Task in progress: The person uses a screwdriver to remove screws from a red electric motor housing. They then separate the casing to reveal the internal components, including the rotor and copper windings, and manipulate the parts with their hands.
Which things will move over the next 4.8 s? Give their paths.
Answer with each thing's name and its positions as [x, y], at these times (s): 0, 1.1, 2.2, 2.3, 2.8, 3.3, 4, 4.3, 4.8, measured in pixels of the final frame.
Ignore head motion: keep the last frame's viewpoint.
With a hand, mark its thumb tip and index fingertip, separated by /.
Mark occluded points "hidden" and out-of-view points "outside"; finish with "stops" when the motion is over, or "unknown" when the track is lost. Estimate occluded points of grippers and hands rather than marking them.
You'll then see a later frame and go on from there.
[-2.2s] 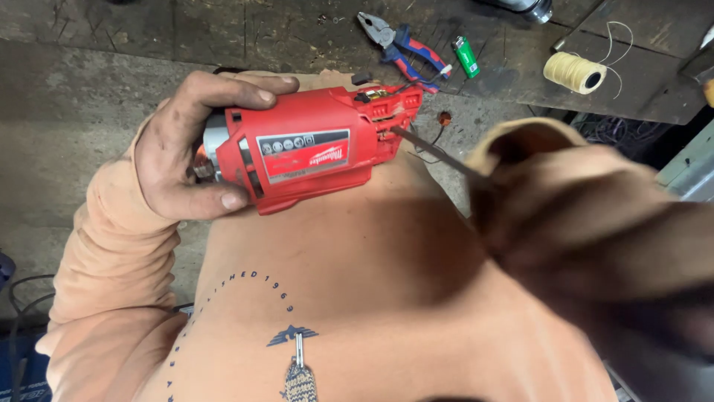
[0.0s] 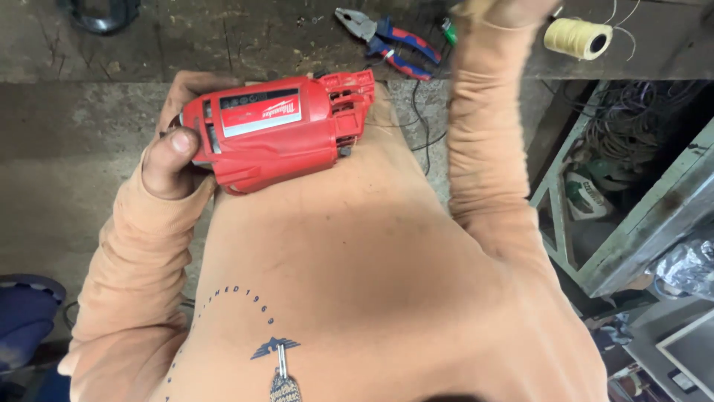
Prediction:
left hand: [188, 137]/[231, 92] [195, 137]/[230, 92] [201, 139]/[231, 97] [201, 139]/[231, 97] [203, 142]/[232, 99] [202, 143]/[232, 99] [202, 146]/[235, 98] [202, 146]/[234, 102] [202, 152]/[230, 105]

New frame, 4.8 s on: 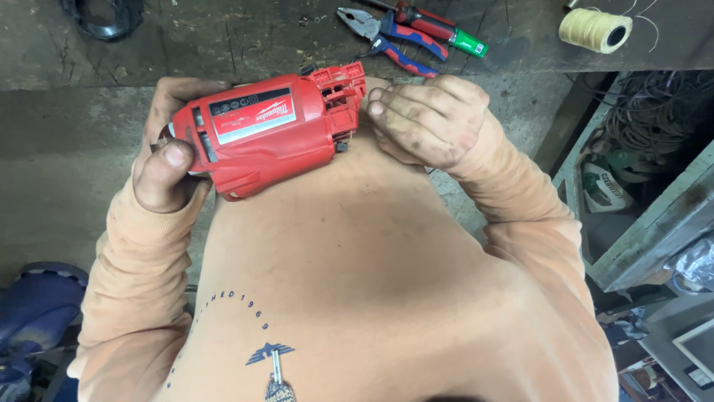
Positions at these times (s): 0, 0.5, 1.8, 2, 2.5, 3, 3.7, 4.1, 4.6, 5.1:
red motor housing: [272, 131] [276, 129] [279, 130] [278, 128] [277, 129] [280, 142] [280, 144] [283, 147] [286, 149] [293, 147]
grey stator with copper windings: [168, 136] [173, 134] [175, 131] [175, 129] [172, 132] [178, 155] [184, 163] [189, 162] [193, 162] [196, 167]
left hand: [182, 149]/[215, 98] [187, 148]/[218, 98] [192, 146]/[220, 97] [189, 144]/[218, 94] [185, 146]/[219, 88] [204, 178]/[215, 102] [229, 196]/[214, 106] [231, 196]/[220, 111] [230, 195]/[224, 110] [231, 209]/[218, 123]
right hand: [377, 110]/[375, 109] [386, 123]/[381, 110] [394, 129]/[377, 107] [393, 128]/[370, 98] [396, 119]/[375, 95] [404, 126]/[382, 111] [381, 139]/[376, 142] [386, 131]/[390, 140] [395, 130]/[399, 127] [423, 138]/[431, 145]

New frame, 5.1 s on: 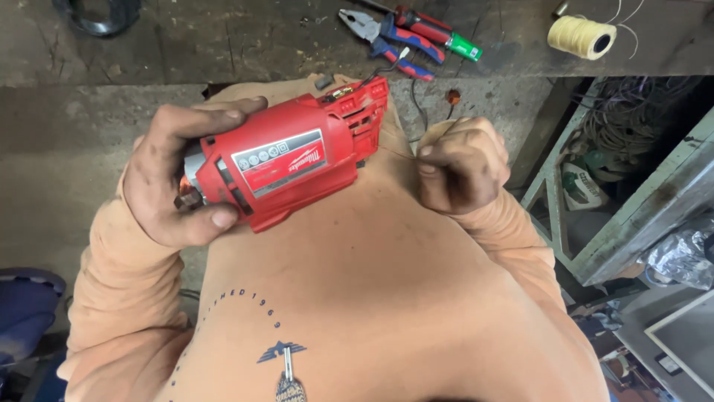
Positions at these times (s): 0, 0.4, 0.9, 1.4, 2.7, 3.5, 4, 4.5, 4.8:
red motor housing: [295, 154] [286, 163] [291, 172] [294, 170] [298, 149] [322, 138] [323, 137] [335, 127] [389, 69]
grey stator with copper windings: [197, 174] [188, 184] [192, 193] [196, 190] [204, 170] [214, 162] [217, 173] [163, 159] [92, 164]
left hand: [233, 216]/[219, 130] [224, 219]/[216, 130] [236, 235]/[227, 146] [238, 231]/[230, 140] [219, 222]/[235, 116] [247, 180]/[203, 130] [240, 189]/[205, 135] [186, 194]/[130, 137] [124, 195]/[25, 147]
right hand: [421, 145]/[429, 152] [439, 180]/[440, 167] [399, 165]/[407, 148] [394, 147]/[382, 144] [385, 185]/[330, 94] [394, 158]/[357, 96] [391, 157]/[354, 96] [408, 139]/[357, 84] [458, 96]/[396, 49]

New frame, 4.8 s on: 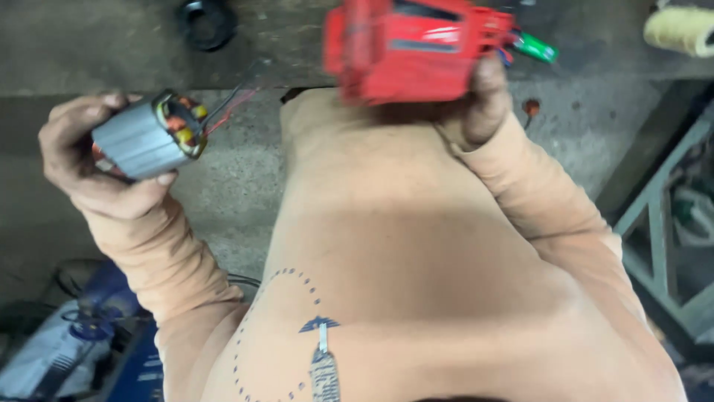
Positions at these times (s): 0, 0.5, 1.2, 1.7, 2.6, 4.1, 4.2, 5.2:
red motor housing: [413, 47] [400, 42] [359, 73] [398, 58] [389, 64] [328, 81] stops
grey stator with copper windings: [147, 136] [153, 140] [172, 143] [243, 164] [276, 167] [278, 84] stops
left hand: [171, 164]/[99, 119] [182, 168]/[115, 113] [178, 180]/[137, 106] [247, 200]/[206, 120] [287, 195]/[257, 126] [231, 85]/[292, 46] [235, 92]/[294, 47] [240, 95]/[289, 52]
right hand: [485, 69]/[424, 28] [485, 38]/[440, 12] [432, 47]/[389, 23] [417, 8]/[381, 19] [420, 12]/[383, 22] [386, 164]/[388, 151] [392, 163]/[389, 154] [440, 95]/[458, 100]

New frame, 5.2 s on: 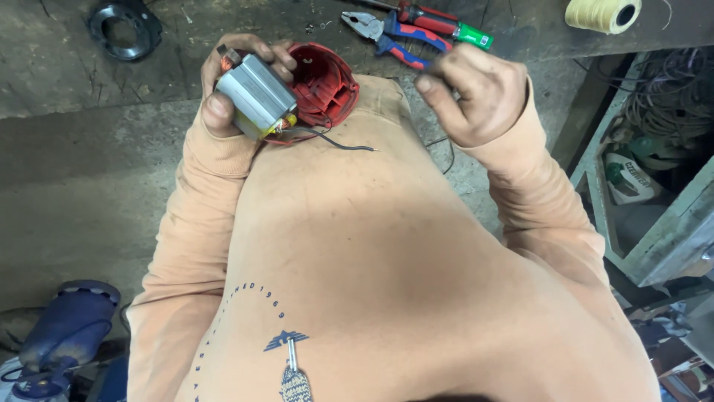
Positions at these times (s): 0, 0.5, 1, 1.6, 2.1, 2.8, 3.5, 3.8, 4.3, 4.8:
red motor housing: [321, 86] [321, 86] [321, 86] [321, 86] [320, 89] [300, 85] [296, 79] [299, 76] [302, 81] [298, 74]
grey stator with copper windings: [257, 95] [252, 89] [243, 90] [243, 92] [250, 101] [228, 132] [251, 138] [274, 117] [277, 109] [278, 112]
left hand: [221, 106]/[264, 57] [211, 95]/[261, 46] [209, 110]/[254, 51] [199, 109]/[248, 56] [210, 109]/[254, 54] [231, 171]/[203, 87] [301, 145]/[235, 83] [308, 131]/[254, 69] [294, 126]/[262, 68] [301, 129]/[262, 66]
right hand: [421, 92]/[439, 96] [375, 138]/[377, 132] [405, 139]/[418, 133] [411, 66]/[426, 65] [349, 76]/[323, 51] [345, 103]/[324, 55] [346, 104]/[328, 48] [345, 102]/[325, 43] stops

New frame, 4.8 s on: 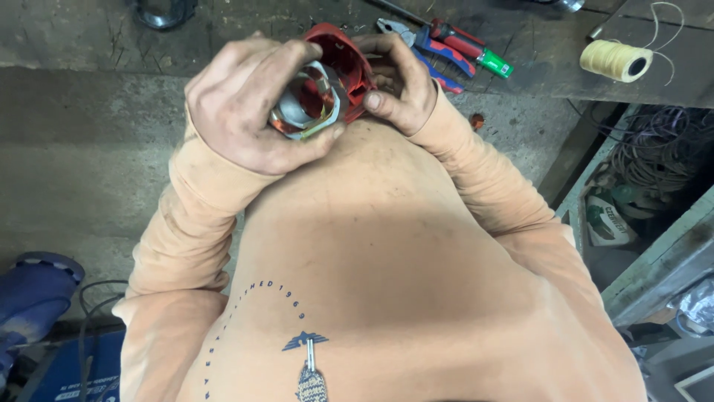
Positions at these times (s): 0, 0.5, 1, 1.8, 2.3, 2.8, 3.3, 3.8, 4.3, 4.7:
red motor housing: [343, 67] [329, 57] [323, 49] [314, 51] [310, 47] [311, 43] [305, 38] [301, 34] [289, 26] [284, 24]
grey stator with copper windings: [308, 100] [319, 110] [322, 113] [327, 109] [319, 113] [322, 114] [320, 114] [330, 108] [332, 108] [338, 104]
left hand: [326, 122]/[304, 53] [346, 131]/[315, 62] [343, 125]/[311, 61] [346, 126]/[307, 58] [340, 129]/[300, 60] [334, 129]/[303, 64] [351, 126]/[292, 56] [352, 129]/[306, 56] [345, 120]/[311, 52] [345, 114]/[311, 51]
right hand: [370, 105]/[355, 41] [365, 108]/[356, 48] [366, 109]/[359, 51] [369, 118]/[358, 55] [368, 120]/[362, 59] [369, 111]/[363, 53] [377, 122]/[366, 48] [354, 109]/[369, 51] [351, 105]/[371, 50] [365, 117]/[374, 46]

